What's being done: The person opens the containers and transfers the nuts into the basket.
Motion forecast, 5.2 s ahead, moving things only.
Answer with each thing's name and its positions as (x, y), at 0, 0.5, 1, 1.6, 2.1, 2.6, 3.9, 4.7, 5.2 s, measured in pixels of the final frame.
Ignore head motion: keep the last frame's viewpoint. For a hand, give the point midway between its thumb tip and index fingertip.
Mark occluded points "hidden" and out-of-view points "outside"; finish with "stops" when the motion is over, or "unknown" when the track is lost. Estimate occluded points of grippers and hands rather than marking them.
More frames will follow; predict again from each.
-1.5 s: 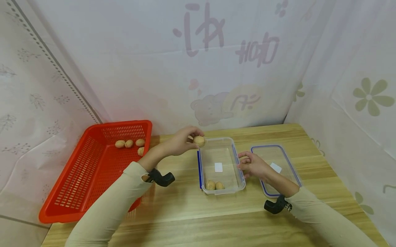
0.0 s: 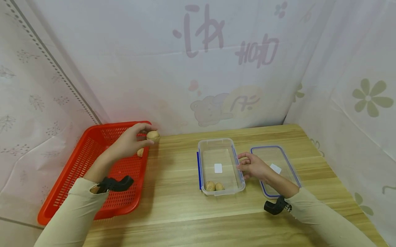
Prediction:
walnut: (153, 137) (137, 139) (130, 142) (128, 151) (132, 153) stops
left hand: (148, 137) (133, 138) (127, 142) (122, 151) (126, 153) (128, 154) (118, 141) (135, 138) (152, 141)

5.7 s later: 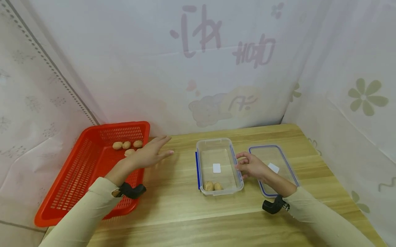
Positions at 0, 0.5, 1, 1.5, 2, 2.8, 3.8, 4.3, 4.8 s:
walnut: (218, 187) (218, 187) (218, 187) (218, 187) (218, 187) (218, 187) (220, 186) (222, 180) (220, 167)
left hand: (166, 145) (185, 149) (203, 154) (214, 161) (217, 172) (218, 184) (218, 189) (219, 180) (218, 168)

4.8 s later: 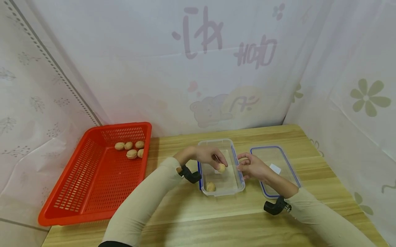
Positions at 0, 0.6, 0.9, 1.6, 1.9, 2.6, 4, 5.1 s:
walnut: (222, 168) (206, 152) (197, 147) (173, 138) (161, 139) (139, 144) (117, 150) (122, 156)
left hand: (219, 169) (203, 154) (193, 148) (168, 139) (156, 139) (134, 143) (111, 148) (117, 156)

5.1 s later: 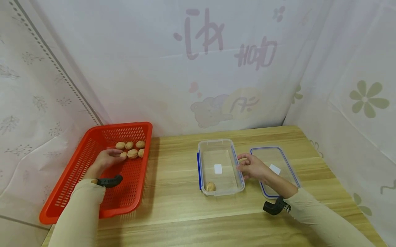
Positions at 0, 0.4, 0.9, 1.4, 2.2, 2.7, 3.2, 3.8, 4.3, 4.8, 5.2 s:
left hand: (117, 155) (118, 155) (117, 155) (110, 151) (114, 139) (137, 138) (161, 140) (193, 150) (209, 166) (212, 178) (212, 184)

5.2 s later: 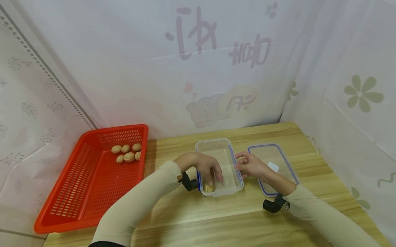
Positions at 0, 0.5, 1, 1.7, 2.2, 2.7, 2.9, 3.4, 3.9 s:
walnut: (209, 188) (210, 188) (210, 188) (211, 187) (213, 183) (214, 165) (212, 160) (201, 147) (181, 140)
left hand: (210, 185) (209, 189) (207, 191) (207, 191) (210, 184) (212, 167) (210, 161) (199, 147) (178, 140)

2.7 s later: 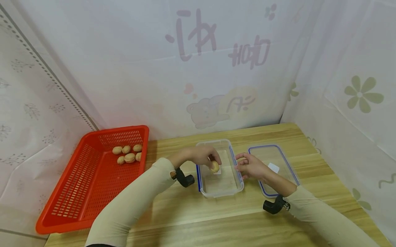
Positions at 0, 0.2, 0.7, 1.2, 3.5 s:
walnut: (214, 166) (213, 161) (202, 148) (181, 141) (111, 153)
left hand: (212, 167) (211, 162) (199, 148) (178, 141) (109, 151)

